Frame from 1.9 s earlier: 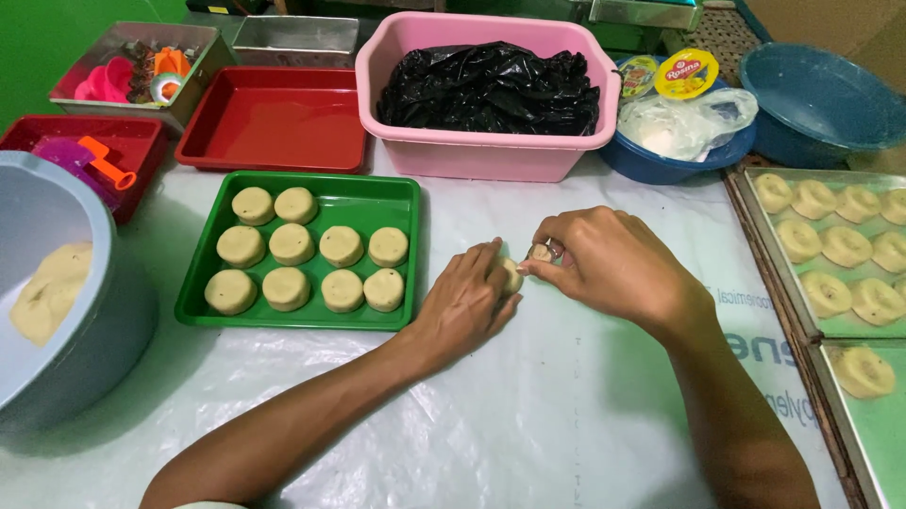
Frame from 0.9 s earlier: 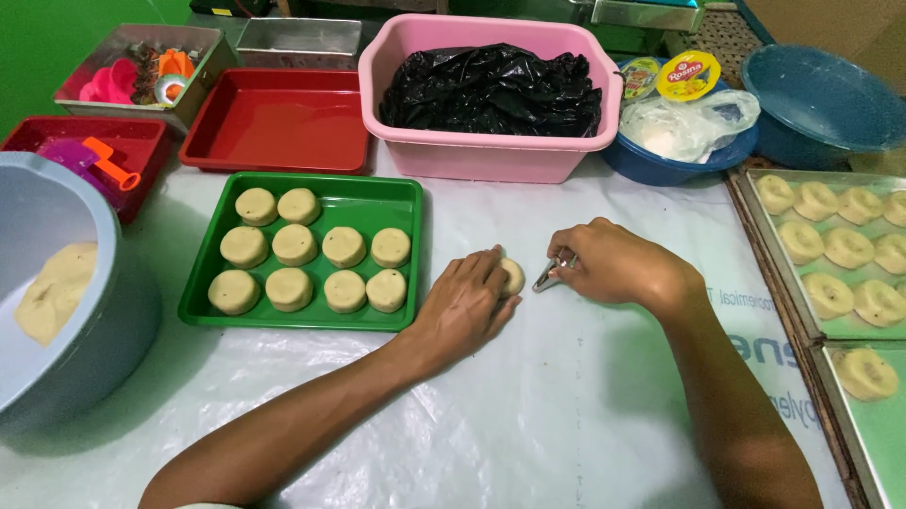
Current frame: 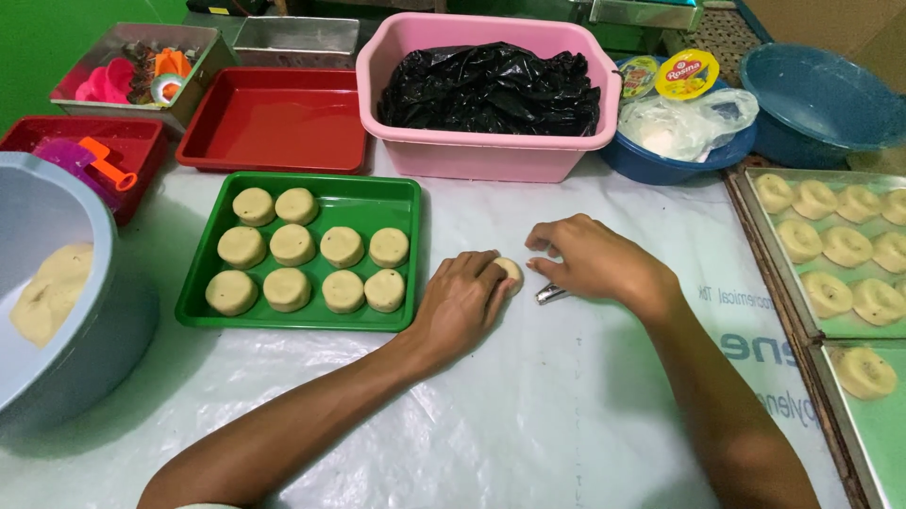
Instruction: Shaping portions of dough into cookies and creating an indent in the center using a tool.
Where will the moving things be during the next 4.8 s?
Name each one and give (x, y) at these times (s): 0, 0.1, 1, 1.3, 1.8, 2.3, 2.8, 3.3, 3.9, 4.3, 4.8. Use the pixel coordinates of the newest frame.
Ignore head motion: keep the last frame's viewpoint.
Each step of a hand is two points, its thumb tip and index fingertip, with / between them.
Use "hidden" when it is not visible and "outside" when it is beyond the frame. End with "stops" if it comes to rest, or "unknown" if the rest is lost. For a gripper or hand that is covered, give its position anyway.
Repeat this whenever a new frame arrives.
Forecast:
round dough cookie: (508, 274) (507, 274) (506, 265) (499, 251) (499, 249) (500, 246) (699, 248) outside (896, 373) (879, 376) (879, 376)
left hand: (513, 280)/(501, 281) (510, 280)/(501, 280) (497, 260)/(481, 235) (488, 250)/(465, 214) (507, 266)/(470, 208) (496, 250)/(477, 203) (685, 297)/(683, 230) (815, 504)/(841, 469) outside/(835, 500) (704, 502)/(733, 459) (541, 459)/(546, 446)
right hand: (545, 264)/(540, 248) (534, 261)/(526, 246) (518, 265)/(512, 257) (511, 246)/(505, 244) (511, 243)/(500, 239) (504, 247)/(493, 232) (773, 249)/(757, 210) outside outside outside (745, 391)/(747, 362)

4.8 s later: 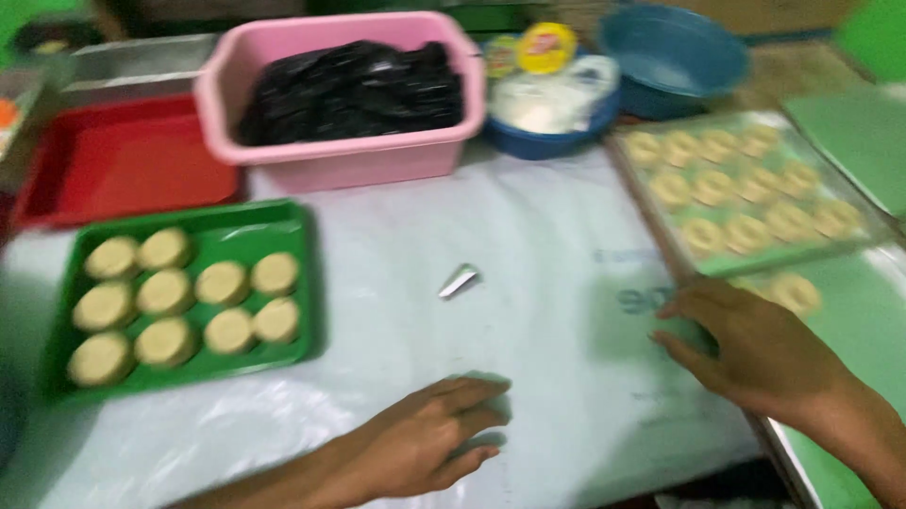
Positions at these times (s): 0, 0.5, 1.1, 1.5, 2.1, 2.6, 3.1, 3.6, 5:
metal piping nozzle: (459, 281) (459, 281) (459, 281) (459, 281) (459, 281) (459, 281) (459, 281) (463, 280) (413, 262)
round dough cookie: (166, 249) (166, 249) (159, 251) (178, 253) (198, 244) (398, 258) (415, 276) stops
left hand: (486, 456)/(492, 441) (400, 386)/(415, 380) (369, 357)/(373, 351) (368, 345)/(360, 336) (370, 344)/(361, 332) (382, 333)/(369, 289) (420, 306)/(388, 239) (419, 300)/(394, 247) (409, 299)/(388, 247)
right hand: (670, 347)/(669, 319) (330, 314)/(332, 300) (139, 261)/(122, 240) (151, 268)/(154, 249) (185, 265)/(154, 231) (386, 257)/(380, 223) (437, 276)/(427, 255) (468, 296)/(463, 273) (404, 272)/(407, 254)

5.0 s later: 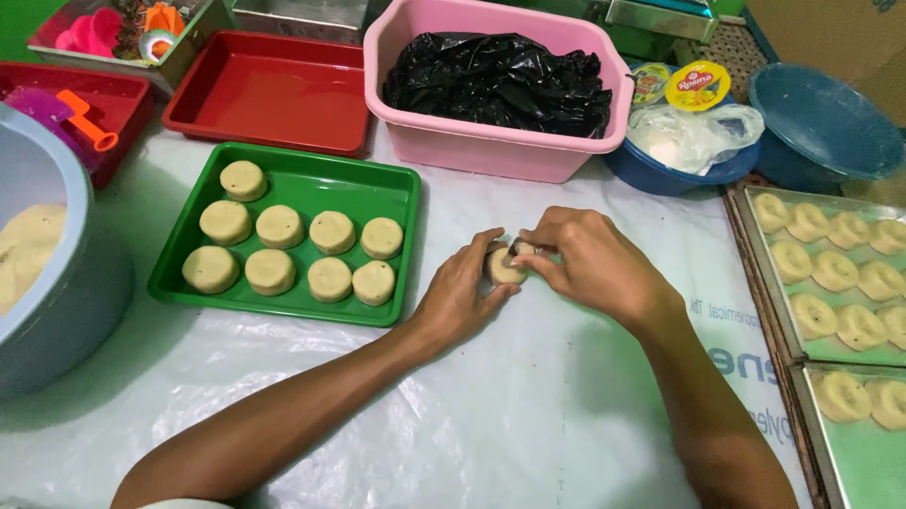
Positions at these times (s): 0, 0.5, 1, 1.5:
right hand: (522, 262)/(525, 245) (534, 270)/(523, 267) (524, 262)/(526, 248) (537, 266)/(524, 259)

